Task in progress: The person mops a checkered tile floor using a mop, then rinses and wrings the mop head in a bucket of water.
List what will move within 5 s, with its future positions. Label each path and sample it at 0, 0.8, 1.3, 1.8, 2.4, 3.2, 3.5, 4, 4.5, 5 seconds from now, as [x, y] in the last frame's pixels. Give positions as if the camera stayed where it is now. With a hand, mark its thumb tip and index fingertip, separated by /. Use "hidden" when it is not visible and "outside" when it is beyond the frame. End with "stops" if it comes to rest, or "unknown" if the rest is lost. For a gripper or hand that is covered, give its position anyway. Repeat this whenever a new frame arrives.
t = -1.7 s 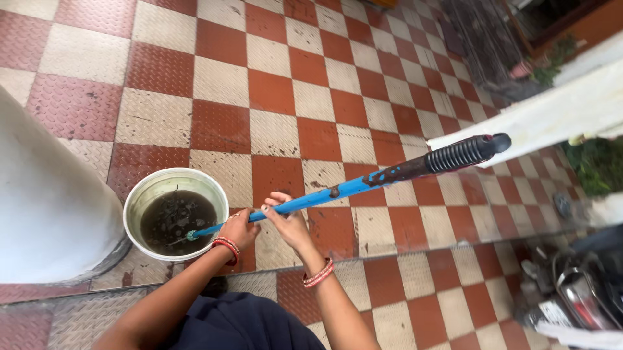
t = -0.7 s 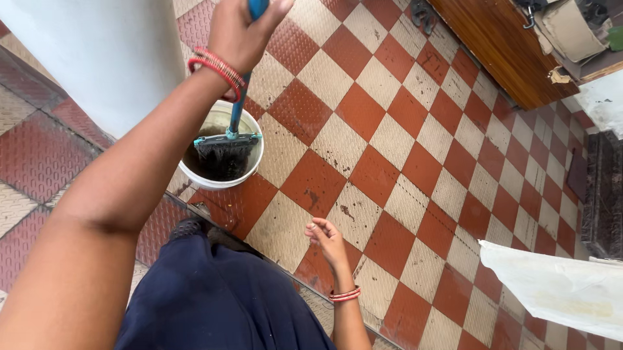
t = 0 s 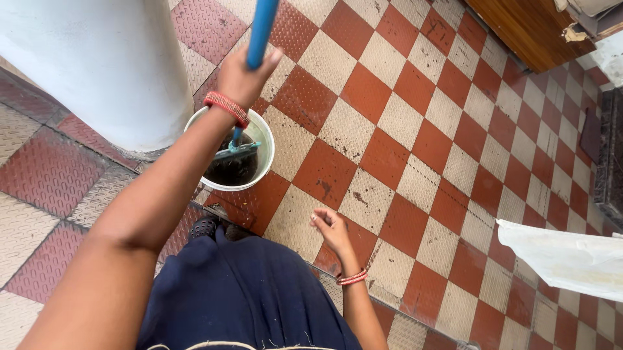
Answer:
blue-handled grey string mop: [256, 53] [246, 107] [235, 125] [247, 102] [258, 75] [216, 100] [196, 114] [203, 111] [201, 79] [157, 85]
left hand: [278, 57]/[263, 70] [262, 123]/[250, 126] [304, 36]/[287, 47] [262, 118]/[249, 118] [277, 91]/[258, 98] [235, 122]/[228, 125] [222, 140]/[212, 129] [229, 119]/[225, 123] [225, 68]/[228, 74] [75, 16]/[106, 68]
right hand: [315, 218]/[314, 213] [304, 223]/[305, 216] [304, 220]/[305, 214] [294, 214]/[295, 208] [276, 184]/[276, 176] [257, 196]/[260, 190] [257, 211]/[260, 205] [272, 218]/[272, 212] [267, 205]/[266, 199] [237, 148]/[228, 162]

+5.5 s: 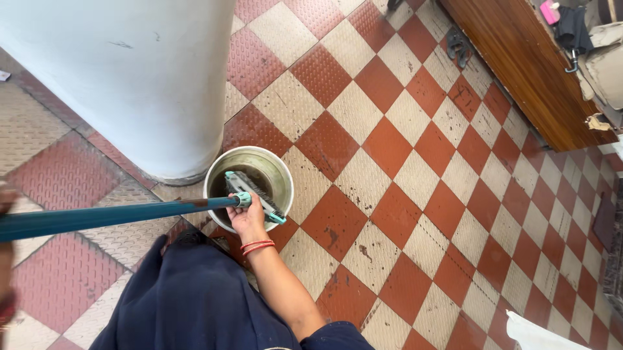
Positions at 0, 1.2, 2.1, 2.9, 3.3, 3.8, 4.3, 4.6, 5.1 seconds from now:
blue-handled grey string mop: [165, 208] [225, 226] [262, 210] [239, 220] [240, 221] [249, 220] [250, 231] [251, 231] [251, 237]
left hand: outside/[20, 229] [215, 171]/[233, 199] [233, 159]/[280, 172] [252, 171]/[280, 190] [252, 178]/[284, 198] [249, 215]/[264, 234] [258, 218]/[265, 223] [265, 212]/[269, 219] [266, 211]/[269, 219]
right hand: [252, 188]/[243, 191] [242, 213]/[234, 206] [263, 225]/[253, 207] [258, 232]/[252, 224] [237, 217]/[259, 207] [280, 185]/[245, 177] [262, 190]/[258, 196] [259, 188]/[261, 186] [257, 188]/[270, 192]

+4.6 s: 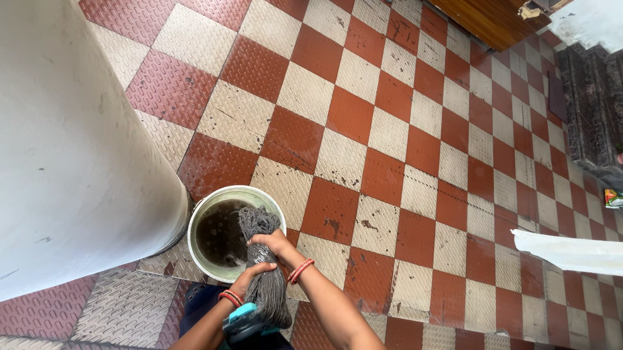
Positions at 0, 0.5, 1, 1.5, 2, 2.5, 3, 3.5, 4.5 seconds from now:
blue-handled grey string mop: [265, 290] [266, 293] [254, 306] [250, 304] [242, 328] [238, 331] [241, 332] [245, 315] [250, 284]
left hand: [270, 266]/[276, 269] [270, 263]/[277, 268] [240, 261]/[268, 269] [232, 247]/[265, 252] [241, 273]/[249, 279] [246, 308]/[250, 277] [227, 316]/[215, 281] [252, 246]/[273, 254] [227, 243]/[276, 224]
right hand: [252, 242]/[253, 236] [250, 241]/[264, 235] [253, 245]/[255, 233] [249, 254]/[253, 244] [257, 254]/[253, 252] [261, 249]/[254, 255] [271, 246]/[261, 250] [263, 247]/[255, 249] [298, 221]/[248, 215]

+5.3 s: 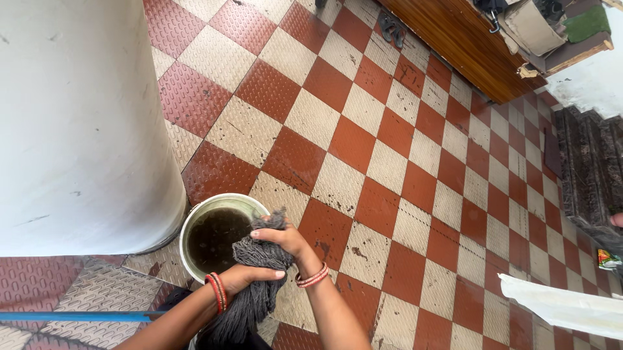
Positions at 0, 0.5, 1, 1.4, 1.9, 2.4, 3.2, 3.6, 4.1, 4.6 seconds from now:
blue-handled grey string mop: [248, 297] [195, 302] [194, 296] [192, 298] [196, 323] outside outside outside hidden hidden
left hand: [278, 274]/[279, 277] [282, 265]/[278, 253] [281, 263]/[273, 259] [283, 269]/[270, 264] [281, 293]/[269, 267] outside unknown
right hand: [257, 233]/[256, 229] [243, 229]/[257, 225] [250, 234]/[258, 227] [250, 231]/[259, 229] [309, 242]/[291, 238] [224, 281]/[210, 282] outside outside unknown

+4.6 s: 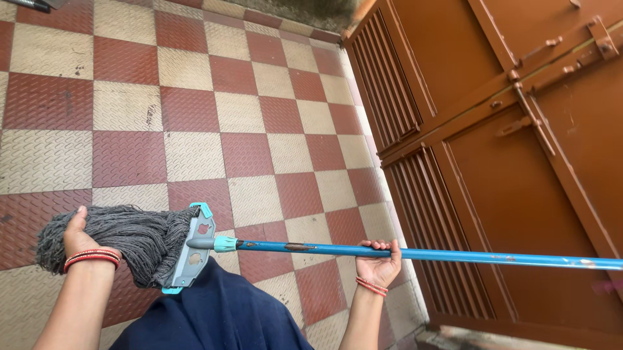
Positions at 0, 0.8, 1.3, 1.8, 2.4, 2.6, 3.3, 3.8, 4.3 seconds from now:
blue-handled grey string mop: [268, 246] [232, 136] [205, 95] [192, 38] [213, 54] [216, 47] outside outside outside
left hand: [83, 204]/[97, 201] [20, 115]/[35, 117] [133, 120]/[139, 126] [221, 113]/[209, 106] [238, 86]/[228, 79] [237, 80]/[228, 73] outside outside [332, 5]/[326, 7]
right hand: [396, 242]/[390, 250] [344, 119]/[333, 120] [290, 82]/[289, 80] [288, 29]/[287, 35] outside outside outside outside outside

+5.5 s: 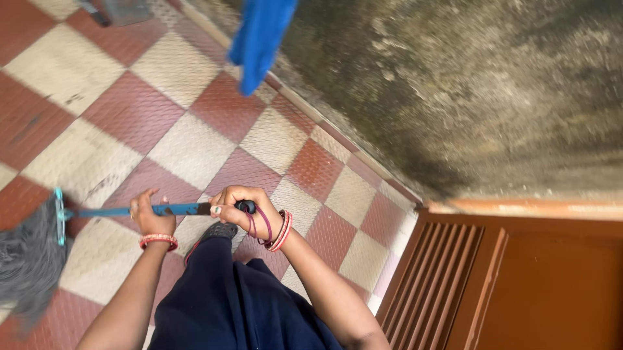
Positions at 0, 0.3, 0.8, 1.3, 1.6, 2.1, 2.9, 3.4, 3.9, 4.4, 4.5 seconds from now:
blue-handled grey string mop: [117, 212] [213, 137] [379, 201] [411, 269] [362, 257] [113, 303] [114, 318] [342, 258] [359, 267] [231, 260] [179, 272]
left hand: [166, 201]/[157, 191] [236, 166]/[238, 152] [367, 231]/[378, 226] [417, 303]/[415, 297] [394, 279]/[389, 268] [194, 262]/[183, 256] [175, 284]/[169, 272] [348, 276]/[359, 267] [385, 296]/[382, 285] [289, 253]/[280, 244] [248, 252]/[241, 244]
right hand: [218, 210]/[230, 219] [303, 183]/[301, 194] [458, 296]/[448, 302] outside [542, 331]/[518, 327] [256, 258]/[254, 268] [233, 324]/[236, 328] outside outside [395, 266]/[379, 268] [342, 254]/[328, 257]

